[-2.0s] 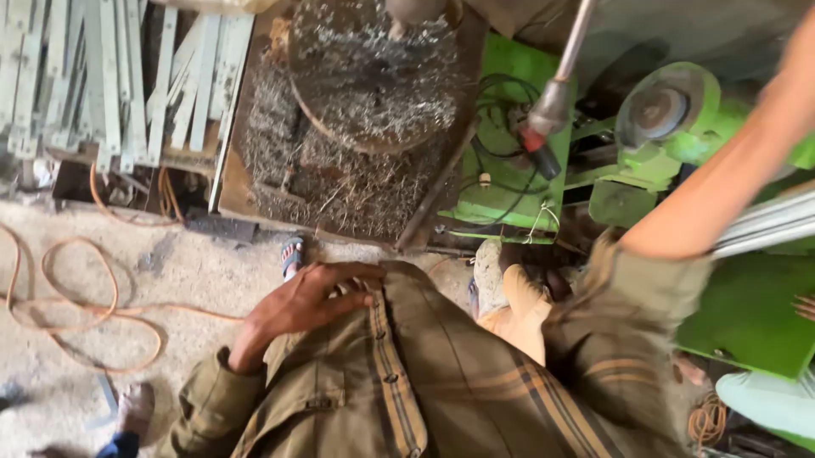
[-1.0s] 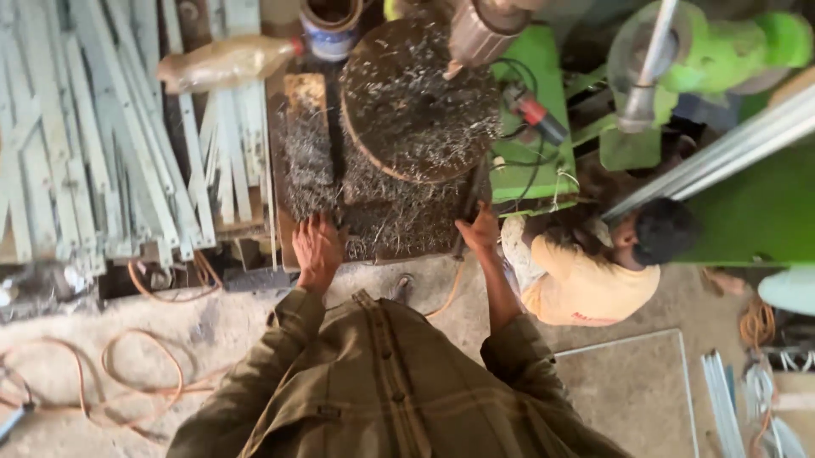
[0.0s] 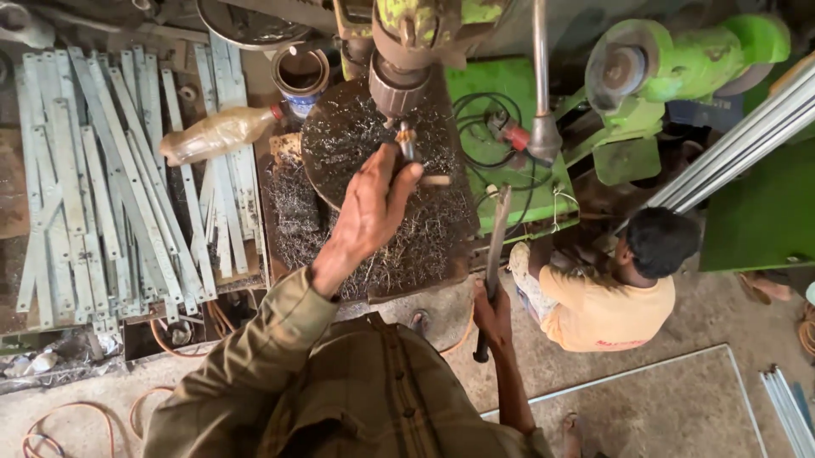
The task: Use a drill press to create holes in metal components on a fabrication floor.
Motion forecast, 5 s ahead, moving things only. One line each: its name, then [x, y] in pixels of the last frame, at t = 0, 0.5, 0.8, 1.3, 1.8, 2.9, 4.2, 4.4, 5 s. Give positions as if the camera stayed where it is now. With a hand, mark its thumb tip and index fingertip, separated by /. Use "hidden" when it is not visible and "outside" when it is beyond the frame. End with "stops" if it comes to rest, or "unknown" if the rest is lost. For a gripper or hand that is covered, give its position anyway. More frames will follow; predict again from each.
T-handled chuck key: [411, 159] [427, 137] [427, 143] [424, 132] [423, 135] [420, 144] [359, 305] [368, 303] [323, 257]
long metal bar with dark handle: [492, 274] [489, 292] [508, 280] [452, 268] [446, 259] [395, 261] [442, 219] [440, 225] [428, 225]
drill press chuck: [397, 87] [397, 87] [397, 87] [397, 87] [397, 87] [397, 87] [397, 87] [397, 87] [375, 61]
left hand: [413, 167]/[402, 174] [426, 135]/[423, 149] [416, 117]/[436, 142] [401, 97]/[438, 106] [395, 108]/[425, 106] [390, 116]/[428, 129] [355, 298]/[367, 304] [357, 294]/[369, 297] [308, 249]/[344, 265]
right hand: [477, 282]/[477, 288] [479, 294]/[478, 301] [508, 280]/[494, 290] [479, 252]/[450, 254] [471, 234]/[438, 245] [413, 263]/[394, 274] [438, 197]/[443, 192] [437, 205]/[441, 201] [381, 83]/[385, 10]

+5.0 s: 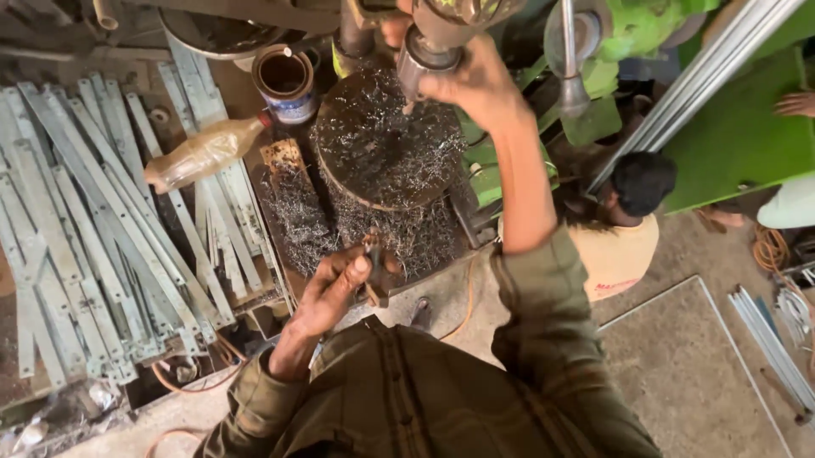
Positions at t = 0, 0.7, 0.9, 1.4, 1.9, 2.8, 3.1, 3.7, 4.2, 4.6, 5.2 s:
T-handled chuck key: [373, 270] [424, 162] [428, 147] [442, 136] [440, 131] [447, 119] [443, 120] [446, 120] [452, 124] [448, 130] [445, 144]
long metal bar with dark handle: [461, 214] [461, 214] [461, 214] [461, 214] [446, 211] [497, 253] [510, 259] [466, 259] [494, 266] [444, 252] [486, 281]
drill press chuck: [424, 66] [413, 66] [415, 69] [409, 76] stops
left hand: [361, 265]/[392, 273] [421, 151]/[440, 161] [428, 138]/[441, 149] [427, 120]/[435, 135] [422, 112]/[432, 145] [423, 99]/[448, 109] [421, 98]/[440, 101] [418, 103]/[441, 93] [415, 101]/[449, 91] [415, 107]/[445, 104] [412, 112]/[447, 113]
right hand: [422, 86]/[409, 11] [415, 83]/[419, 42] [409, 86]/[430, 60] [497, 97]/[470, 65] [440, 216]/[448, 199] [488, 282]/[478, 265] [529, 241]/[507, 245] [483, 250]/[454, 268] [506, 241]/[475, 244] [470, 264]/[446, 276] [491, 261]/[463, 266]

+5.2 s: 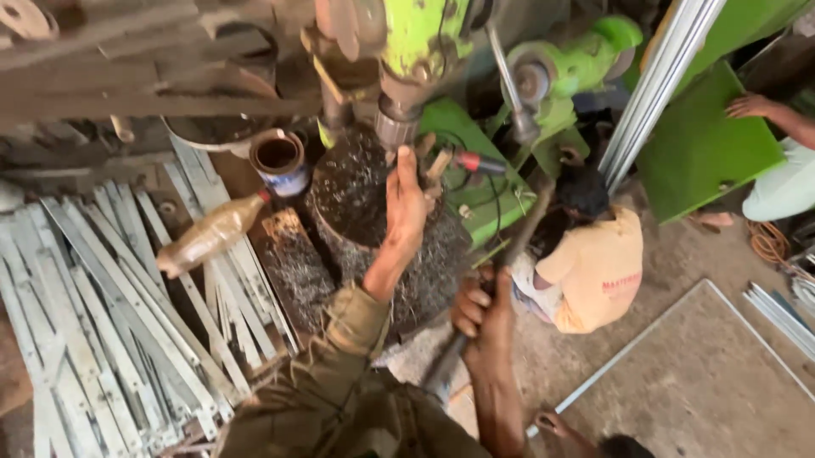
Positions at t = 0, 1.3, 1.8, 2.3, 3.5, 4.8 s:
T-handled chuck key: [432, 173] [441, 218] [350, 184] [351, 323] [393, 220] [415, 172]
long metal bar with dark handle: [490, 286] [479, 280] [458, 229] [431, 209] [438, 242] [443, 237]
drill press chuck: [396, 123] [396, 123] [396, 123] [396, 123] [371, 110] [371, 122]
left hand: [399, 149]/[429, 148] [433, 224]/[422, 206] [335, 167]/[354, 192] [336, 304]/[357, 327] [385, 213]/[406, 229] [397, 154]/[415, 180]
right hand: [491, 267]/[467, 277] [476, 268]/[471, 275] [451, 235]/[463, 228] [445, 208]/[440, 201] [352, 122]/[351, 91] [431, 250]/[440, 226]

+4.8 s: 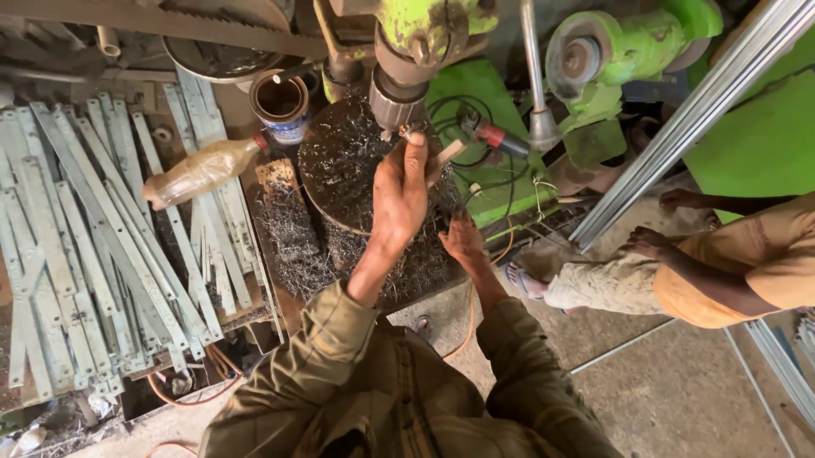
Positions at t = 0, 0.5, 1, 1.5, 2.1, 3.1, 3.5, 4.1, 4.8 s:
T-handled chuck key: [433, 158] [444, 153] [431, 145] [426, 150] [424, 157] [421, 161] [434, 164] [464, 185] [435, 169]
long metal bar with dark handle: [455, 219] [502, 275] [502, 302] [475, 286] [507, 320] [484, 305] [490, 305] [495, 316] [480, 317]
left hand: [415, 135]/[432, 166] [415, 127]/[451, 140] [405, 119]/[434, 124] [395, 123]/[444, 115] [403, 148]/[441, 171] [417, 158]/[414, 181] [410, 148]/[426, 166] [439, 170]/[463, 187] [414, 151]/[427, 173]
right hand: [439, 228]/[454, 205] [490, 291]/[484, 286] [522, 277]/[494, 295] [497, 270]/[460, 282] [515, 326]/[493, 344] [493, 296]/[475, 314] [499, 295]/[479, 314] [501, 305]/[484, 323] [486, 305]/[471, 323]

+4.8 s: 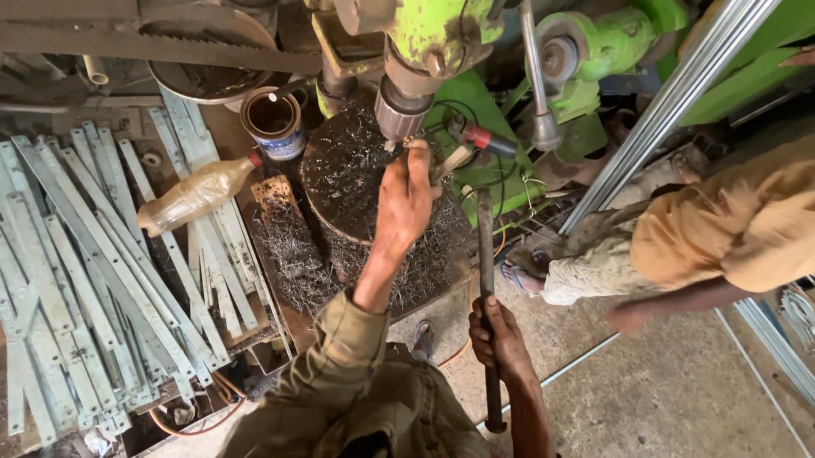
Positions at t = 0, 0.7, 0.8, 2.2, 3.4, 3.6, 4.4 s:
T-handled chuck key: [439, 168] [430, 154] [418, 167] [463, 236] [364, 146] [359, 154] [345, 175]
long metal bar with dark handle: [489, 309] [442, 279] [437, 278] [483, 268] [446, 278] [455, 265] [449, 228]
thick drill bit: [390, 145] [390, 145] [390, 145] [390, 145] hidden hidden [236, 298]
left hand: [420, 152]/[431, 173] [398, 135]/[435, 143] [394, 135]/[435, 140] [458, 216]/[449, 213] [360, 178]/[340, 148] [382, 159]/[346, 153] [268, 308]/[278, 303]
right hand: [493, 297]/[479, 317] [481, 265]/[450, 279] [458, 271]/[432, 291] [485, 249]/[482, 252] [448, 290]/[452, 289] [456, 283]/[462, 277] [439, 194]/[448, 193]

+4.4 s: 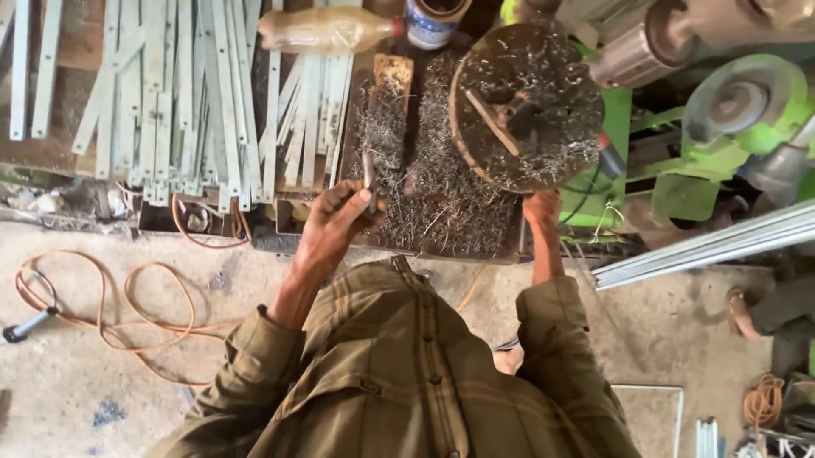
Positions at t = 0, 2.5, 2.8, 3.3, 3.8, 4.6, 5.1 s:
drill press chuck: [633, 53] [633, 53] [633, 53] [633, 53] [633, 53] [633, 53] [589, 41]
thin drill bit: hidden hidden hidden [423, 206] [480, 209] hidden hidden
right hand: [539, 187]/[549, 191] [562, 183]/[538, 190] [504, 203]/[498, 222] [423, 226]/[436, 208] [504, 180]/[514, 181] [552, 160]/[582, 163] [640, 71]/[664, 61]

